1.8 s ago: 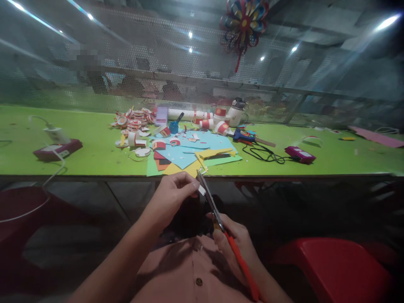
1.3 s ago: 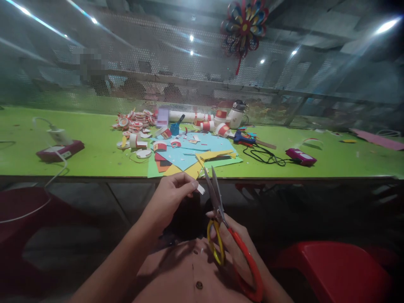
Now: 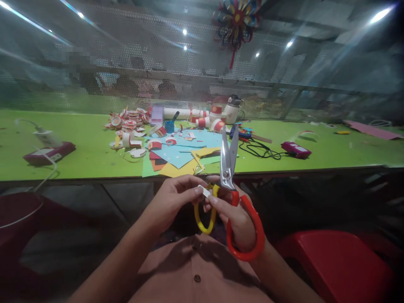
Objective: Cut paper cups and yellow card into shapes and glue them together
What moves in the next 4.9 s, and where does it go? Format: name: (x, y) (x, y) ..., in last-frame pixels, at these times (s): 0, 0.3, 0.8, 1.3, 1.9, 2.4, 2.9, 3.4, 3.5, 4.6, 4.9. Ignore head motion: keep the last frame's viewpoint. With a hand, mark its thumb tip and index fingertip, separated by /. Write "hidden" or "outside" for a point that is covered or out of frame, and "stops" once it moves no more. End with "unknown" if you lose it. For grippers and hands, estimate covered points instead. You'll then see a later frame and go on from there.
scissors with red and yellow handles: (230, 190) (229, 190) (226, 192) (219, 229) (221, 239) stops
small white paper cup piece: (205, 192) (204, 191) (203, 188) (190, 181) (185, 182) stops
left hand: (205, 190)/(208, 188) (205, 191)/(207, 187) (204, 189)/(202, 194) (190, 178)/(189, 186) (187, 177)/(187, 184) stops
right hand: (210, 196)/(209, 182) (210, 196)/(209, 180) (206, 195)/(207, 179) (215, 243)/(208, 230) (217, 255)/(209, 247) (217, 253)/(205, 241) (217, 253)/(205, 245) (215, 254)/(205, 245) (215, 254)/(206, 246) (216, 254)/(209, 251) (216, 256)/(204, 239)

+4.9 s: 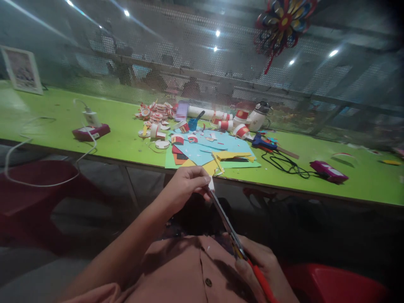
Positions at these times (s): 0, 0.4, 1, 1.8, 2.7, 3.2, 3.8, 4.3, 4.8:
scissors with red and yellow handles: (240, 248) (241, 250) (238, 246) (259, 197) (265, 145) (269, 145) (276, 148) (269, 179) (251, 217)
small white paper cup piece: (211, 183) (210, 183) (204, 179) (196, 159) (215, 137) hidden hidden hidden hidden
small red and white paper cup piece: hidden hidden hidden (221, 143) (221, 143) (223, 143) (232, 132) (230, 182) (228, 218)
left hand: (214, 179)/(212, 186) (214, 179)/(210, 186) (207, 172)/(205, 180) (198, 153)/(193, 158) (215, 143)/(215, 143) (220, 141)/(220, 143) (235, 128)/(232, 131) (232, 180)/(225, 186) (229, 208)/(220, 213)
right hand: (233, 262)/(221, 242) (233, 262)/(221, 246) (230, 259)/(223, 240) (254, 203)/(254, 193) (260, 148)/(256, 148) (264, 149)/(260, 150) (268, 148)/(265, 144) (253, 185)/(250, 169) (232, 215)/(234, 201)

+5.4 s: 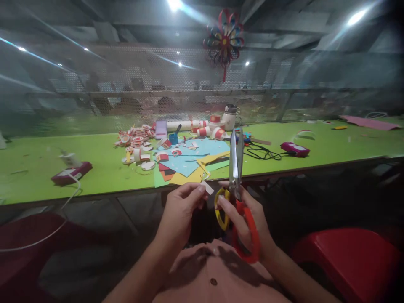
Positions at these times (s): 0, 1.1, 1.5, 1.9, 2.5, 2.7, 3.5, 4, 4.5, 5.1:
scissors with red and yellow handles: (237, 196) (230, 232) (232, 233) (231, 232) (231, 233) (232, 232) (233, 234) (235, 236) (236, 237) (236, 239)
small red and white paper cup piece: (208, 188) (193, 181) (194, 181) (196, 181) (196, 181) (196, 181) (196, 182) (197, 184) (196, 187) (196, 189)
left hand: (206, 187)/(208, 190) (193, 177)/(192, 183) (195, 178)/(193, 184) (195, 177)/(195, 184) (195, 178)/(194, 185) (195, 178)/(195, 185) (196, 178)/(193, 185) (197, 181)/(194, 188) (198, 183)/(194, 189) (197, 185)/(194, 191)
right hand: (221, 200)/(220, 189) (224, 241)/(215, 228) (225, 242)/(217, 232) (225, 244)/(217, 229) (226, 243)/(217, 228) (225, 242)/(217, 228) (233, 248)/(217, 232) (233, 249)/(220, 235) stops

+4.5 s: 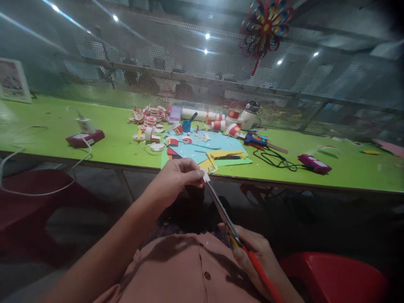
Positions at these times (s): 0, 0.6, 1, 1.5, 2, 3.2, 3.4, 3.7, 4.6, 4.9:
scissors with red and yellow handles: (235, 237) (236, 238) (233, 245) (234, 235) (233, 234) stops
right hand: (231, 249)/(219, 229) (229, 249)/(219, 231) (225, 257)/(217, 237) (228, 249)/(219, 229) (229, 246)/(218, 231) (226, 238)/(217, 231) (226, 238)/(217, 229) (224, 239)/(218, 228) stops

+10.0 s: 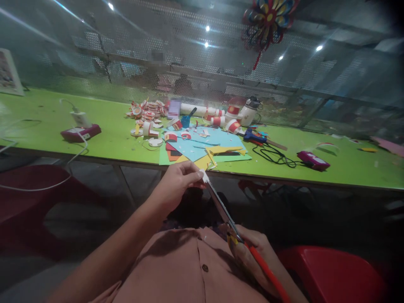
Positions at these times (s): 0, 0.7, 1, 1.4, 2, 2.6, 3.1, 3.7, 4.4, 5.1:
scissors with red and yellow handles: (237, 233) (237, 235) (236, 236) (233, 246) (230, 227) (231, 229) (230, 230) (233, 231) (239, 238) (239, 237)
right hand: (234, 243)/(219, 231) (231, 242)/(217, 235) (228, 243)/(221, 244) (228, 263)/(218, 252) (223, 235)/(217, 221) (222, 235)/(216, 225) (221, 236)/(216, 226) (231, 241)/(217, 227) (234, 246)/(220, 233) (233, 248)/(222, 234)

